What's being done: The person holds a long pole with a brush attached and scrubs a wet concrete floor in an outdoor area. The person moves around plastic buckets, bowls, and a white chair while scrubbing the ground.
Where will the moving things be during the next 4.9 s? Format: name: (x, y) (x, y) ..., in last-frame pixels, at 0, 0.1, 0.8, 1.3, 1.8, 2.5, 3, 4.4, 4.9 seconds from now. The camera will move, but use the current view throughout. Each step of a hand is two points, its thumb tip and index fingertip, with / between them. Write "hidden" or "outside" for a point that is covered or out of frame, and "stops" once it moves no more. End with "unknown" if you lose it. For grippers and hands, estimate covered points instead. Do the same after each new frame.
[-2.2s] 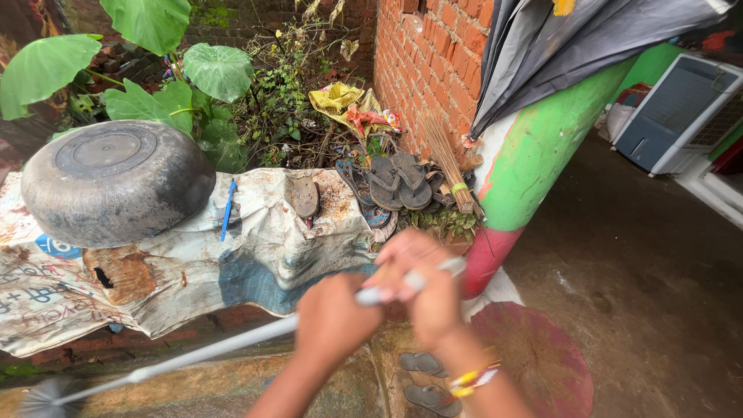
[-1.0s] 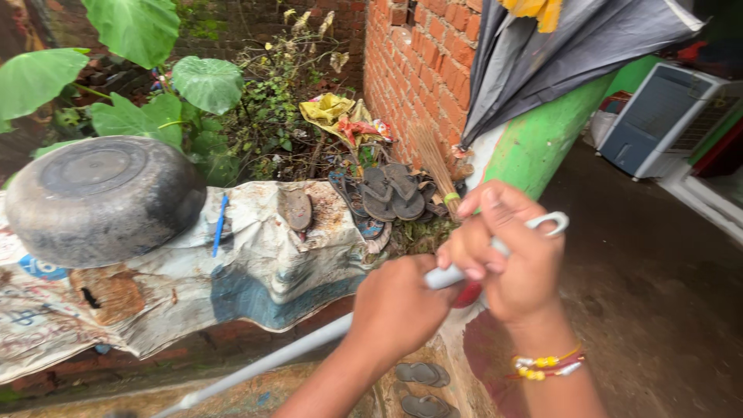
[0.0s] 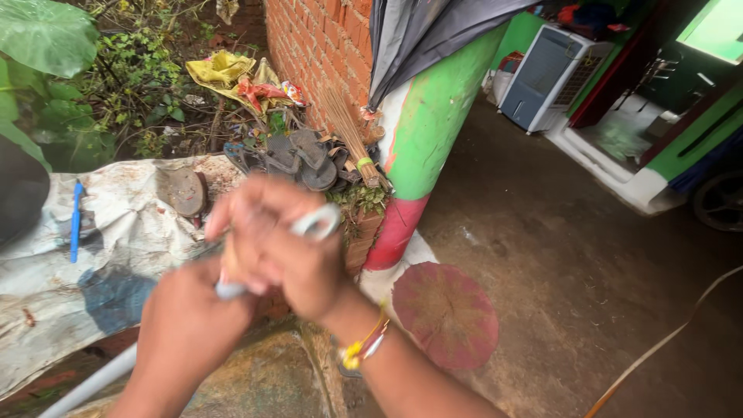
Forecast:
long-handled grey scrub brush: (110, 374) (105, 380) (185, 363) outside (189, 413) outside outside hidden hidden
left hand: (256, 289)/(248, 285) (240, 315)/(231, 306) (350, 270)/(343, 267) (240, 363)/(231, 358) (361, 325)/(353, 318) (248, 362)/(242, 358) (189, 374)/(180, 362) unknown
right hand: (246, 204)/(229, 245) (226, 256)/(214, 284) (388, 158)/(354, 186) (222, 347)/(217, 360) (395, 315)/(354, 314) (229, 342)/(226, 364) (105, 377)/(98, 416) unknown

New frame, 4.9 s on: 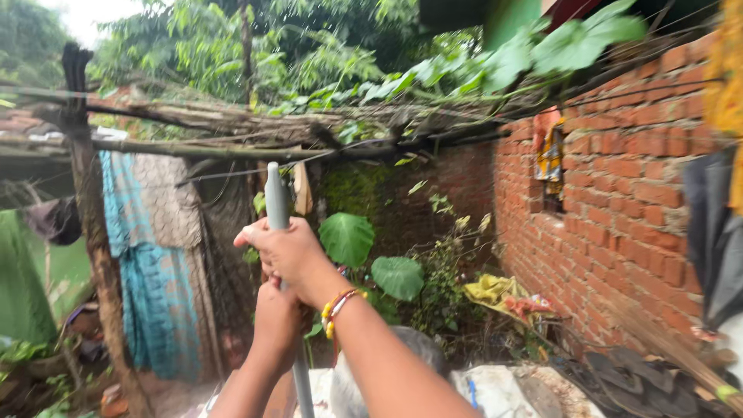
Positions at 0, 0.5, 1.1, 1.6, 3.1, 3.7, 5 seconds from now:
long-handled grey scrub brush: (302, 383) outside outside outside (103, 378) (52, 376) outside
left hand: (306, 290)/(299, 295) (244, 326)/(242, 329) outside outside (66, 318)/(56, 344) (13, 315)/outside (116, 381)/(96, 414)
right hand: (244, 233)/(243, 247) (160, 271)/(154, 290) outside/(9, 410) outside (109, 395)/(120, 396) (88, 386)/(94, 393) outside

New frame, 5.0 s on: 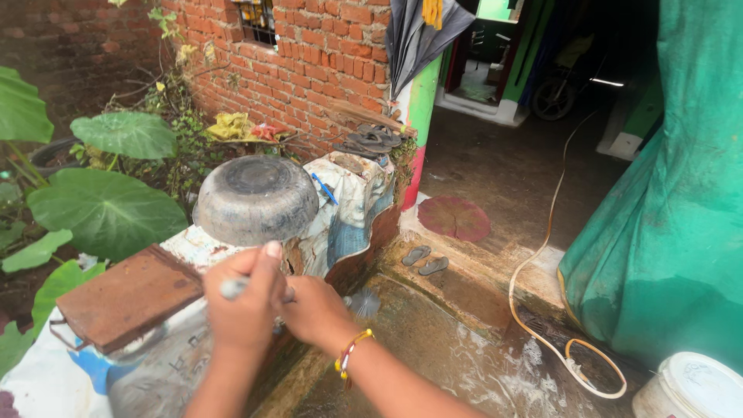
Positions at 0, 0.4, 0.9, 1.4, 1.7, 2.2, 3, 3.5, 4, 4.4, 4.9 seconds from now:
long-handled grey scrub brush: (289, 294) (310, 306) (340, 301) (315, 285) (352, 285) (337, 296) (400, 291) (317, 343) (331, 316) (244, 393) (299, 339)
left hand: (273, 249)/(275, 291) (300, 276)/(306, 306) (333, 281)/(339, 306) (304, 220)/(291, 273) (352, 250)/(350, 283) (337, 234)/(321, 289) (368, 254)/(371, 280) (344, 274)/(327, 320) (363, 281)/(361, 301) (305, 242)/(307, 283) (340, 312)/(333, 336)
right hand: (268, 289)/(286, 307) (293, 312)/(304, 319) (320, 311)/(332, 316) (297, 296)/(308, 299) (336, 287)/(339, 293) (317, 309)/(323, 312) (350, 314)/(368, 255) (298, 370)/(301, 258) (312, 318)/(334, 280) (164, 321)/(239, 266) (257, 364)/(301, 319)

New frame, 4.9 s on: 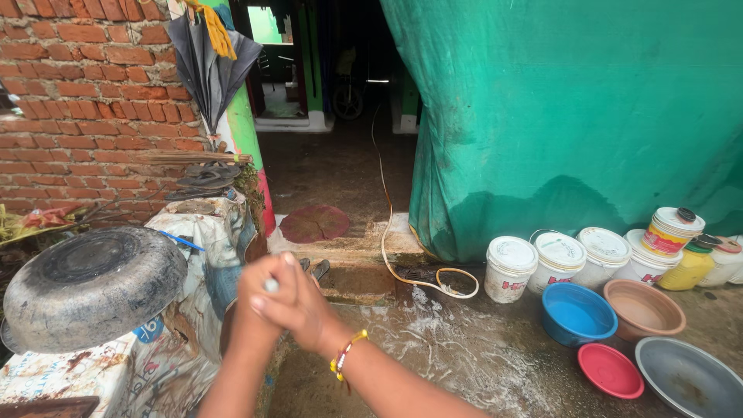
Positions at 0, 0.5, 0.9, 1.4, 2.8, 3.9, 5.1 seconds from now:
long-handled grey scrub brush: (272, 290) (291, 289) (285, 319) (302, 338) (271, 273) (284, 256) outside
left hand: (291, 263)/(293, 284) (307, 250)/(308, 266) (284, 174)/(281, 213) (321, 319)/(324, 325) (287, 241)/(293, 258) (300, 227)/(317, 247) (55, 318)/(94, 369)
right hand: (258, 303)/(267, 275) (278, 286)/(277, 265) (232, 255)/(245, 160) (292, 363)/(298, 315) (249, 280)/(265, 254) (272, 259)/(292, 235) outside

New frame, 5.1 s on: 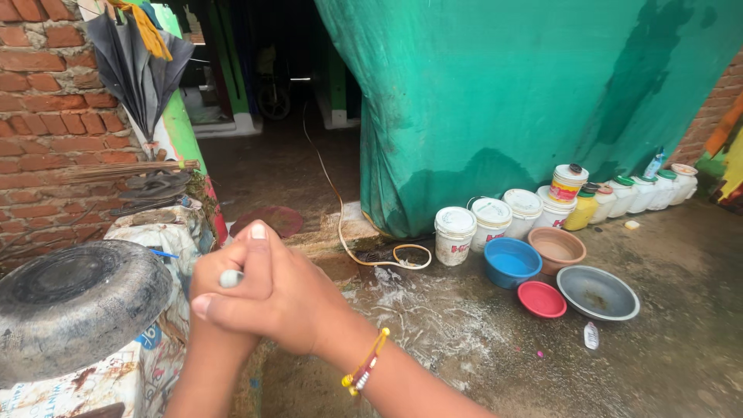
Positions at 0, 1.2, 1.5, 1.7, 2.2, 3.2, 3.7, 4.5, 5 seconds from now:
long-handled grey scrub brush: (232, 281) (421, 284) (411, 285) (398, 294) (481, 305) (490, 276) (450, 272) (437, 254) (471, 217)
left hand: (262, 236)/(281, 271) (389, 174)/(398, 190) (399, 229)/(397, 247) (405, 265)/(403, 284) (430, 194)/(434, 203) (485, 200)/(464, 210) (445, 213)/(426, 231) (417, 198)/(400, 220) (481, 134)/(500, 124)
right hand: (211, 311)/(239, 271) (380, 214)/(376, 185) (393, 262)/(390, 243) (403, 306)/(400, 276) (448, 228)/(432, 204) (507, 266)/(465, 193) (428, 278)/(420, 228) (414, 249)/(402, 225) (445, 232)/(427, 204)

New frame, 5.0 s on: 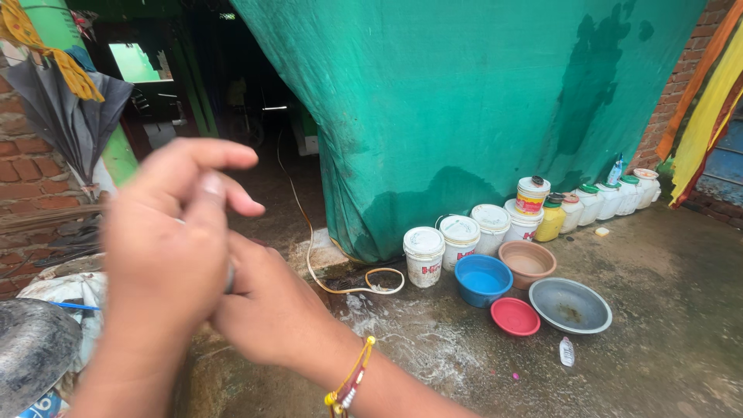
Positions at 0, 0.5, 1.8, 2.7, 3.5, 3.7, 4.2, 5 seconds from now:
long-handled grey scrub brush: (230, 276) (221, 278) outside outside outside outside outside outside
left hand: (214, 175)/(246, 160) (230, 207)/(261, 209) outside (97, 389)/(163, 399) outside outside outside outside
right hand: (199, 298)/(190, 262) (212, 299)/(202, 284) outside (128, 401)/(148, 354) outside outside outside outside

